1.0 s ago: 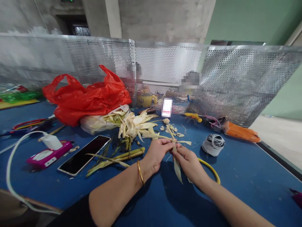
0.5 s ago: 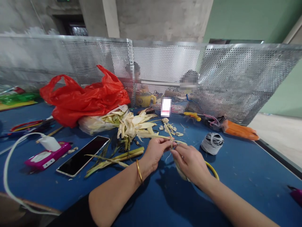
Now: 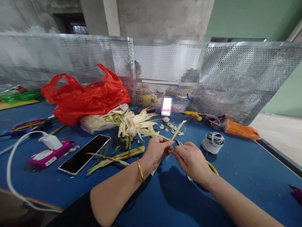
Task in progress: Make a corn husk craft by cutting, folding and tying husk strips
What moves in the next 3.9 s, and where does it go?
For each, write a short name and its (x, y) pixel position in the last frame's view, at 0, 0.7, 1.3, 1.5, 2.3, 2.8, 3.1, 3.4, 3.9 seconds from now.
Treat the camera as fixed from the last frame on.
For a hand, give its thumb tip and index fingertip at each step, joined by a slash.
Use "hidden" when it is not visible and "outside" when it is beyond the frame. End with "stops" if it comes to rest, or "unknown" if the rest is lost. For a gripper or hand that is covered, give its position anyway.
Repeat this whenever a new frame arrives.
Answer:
pale corn husk strips crossed together: (171, 144) (176, 150) (180, 157) (172, 148) (169, 145) (174, 145) (175, 145) (176, 144) (169, 140)
left hand: (177, 141)/(173, 144) (180, 148)/(176, 153) (181, 155)/(182, 164) (173, 145)/(175, 148) (173, 140)/(173, 143) (176, 143)/(178, 147) (177, 145)/(179, 146) (179, 148)/(179, 146) (173, 140)/(170, 142)
right hand: (174, 150)/(177, 158) (180, 138)/(183, 149) (180, 143)/(182, 149) (177, 151)/(176, 153) (170, 159)/(167, 157) (180, 144)/(178, 147) (178, 143)/(178, 147) (179, 142)/(181, 148) (176, 147)/(172, 146)

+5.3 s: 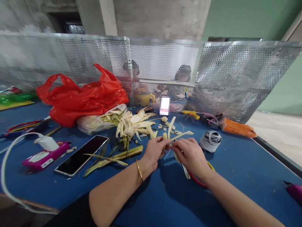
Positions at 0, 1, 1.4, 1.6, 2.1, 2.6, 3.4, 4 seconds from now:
left hand: (173, 139)/(169, 145) (175, 141)/(171, 143) stops
right hand: (172, 147)/(173, 150) (183, 135)/(180, 135) (179, 139)/(176, 144) (177, 140)/(174, 142) (178, 139)/(180, 149) (180, 142)/(182, 149) (180, 142)/(182, 149) (180, 145)/(181, 153)

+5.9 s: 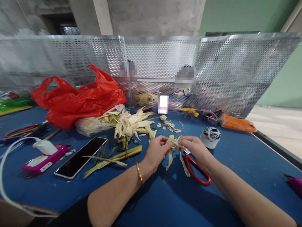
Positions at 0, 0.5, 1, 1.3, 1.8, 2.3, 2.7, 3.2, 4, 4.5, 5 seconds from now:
pale corn husk strips crossed together: (173, 141) (178, 148) (184, 157) (185, 157) (179, 153) (175, 146) (170, 141) (169, 138) (169, 138) (169, 139) (175, 147)
left hand: (175, 143)/(172, 143) (181, 152)/(180, 154) (187, 159)/(185, 166) (187, 159)/(185, 169) (185, 154)/(185, 161) (179, 148)/(181, 153) (175, 138)/(176, 144) (178, 141)/(175, 141) (170, 137)/(171, 139) (176, 138)/(168, 143) (178, 142)/(178, 150)
right hand: (179, 142)/(181, 150) (177, 140)/(178, 149) (180, 138)/(184, 145) (187, 128)/(188, 134) (181, 131)/(182, 133) (181, 133)/(181, 138) (188, 128)/(188, 128) (171, 147)/(174, 149) (176, 140)/(177, 139) (175, 144)/(181, 151) (177, 136)/(180, 143)

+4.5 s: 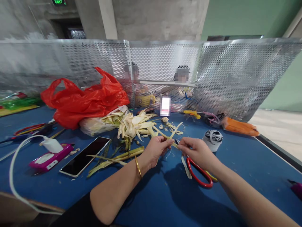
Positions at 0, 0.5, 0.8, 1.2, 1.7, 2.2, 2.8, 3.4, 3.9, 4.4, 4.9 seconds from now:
pale corn husk strips crossed together: (171, 141) (177, 149) (177, 152) (182, 159) (183, 161) (174, 150) (170, 139) (170, 142) (169, 138) (170, 143) (173, 141)
left hand: (178, 139)/(170, 145) (180, 144)/(180, 152) (182, 147)/(182, 157) (187, 157)/(188, 168) (188, 159)/(188, 171) (177, 143)/(181, 154) (173, 136)/(177, 138) (177, 141)/(178, 139) (173, 138)/(175, 137) (175, 142)/(171, 142) (176, 141)/(177, 142)
right hand: (177, 146)/(183, 153) (179, 138)/(182, 145) (183, 134)/(189, 147) (175, 146)/(179, 152) (176, 143)/(177, 149) (179, 145)/(180, 150) (186, 138)/(185, 143) (171, 151)/(174, 158) (180, 140)/(180, 138) (173, 150)/(176, 157) (175, 144)/(172, 145)

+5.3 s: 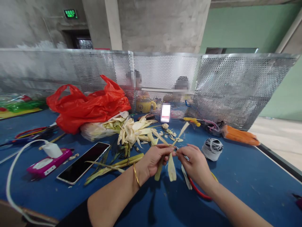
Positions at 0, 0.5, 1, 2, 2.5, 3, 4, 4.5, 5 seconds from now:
pale corn husk strips crossed together: (171, 149) (172, 149) (175, 159) (178, 158) (171, 147) (170, 145) (178, 161) (183, 172) (172, 147)
left hand: (176, 150)/(174, 149) (176, 152)/(176, 149) (180, 158)/(179, 161) (182, 158)/(182, 162) (174, 149)/(174, 148) (172, 146)/(174, 145) (185, 162)/(182, 166) (188, 175)/(184, 182) (173, 143)/(176, 148)
right hand: (177, 152)/(176, 159) (178, 151)/(175, 155) (179, 147)/(183, 159) (183, 146)/(180, 147) (169, 169)/(168, 173) (176, 159)/(172, 150) (181, 146)/(189, 159) (176, 154)/(179, 161) (182, 147)/(184, 156)

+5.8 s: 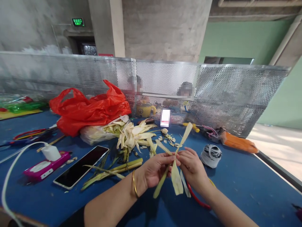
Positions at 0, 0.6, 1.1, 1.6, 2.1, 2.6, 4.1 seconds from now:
pale corn husk strips crossed together: (175, 156) (169, 153) (165, 149) (168, 153) (175, 152) (175, 158) (168, 157)
left hand: (177, 158)/(177, 156) (171, 149)/(174, 152) (169, 148)/(169, 148) (170, 152)/(169, 149) (172, 153)/(175, 147) (178, 157)/(180, 154) (172, 155)/(175, 156)
right hand: (176, 160)/(172, 163) (187, 147)/(183, 158) (187, 146)/(184, 150) (169, 164)/(170, 178) (180, 154)/(177, 156) (181, 156)/(180, 161) (174, 168)/(172, 168)

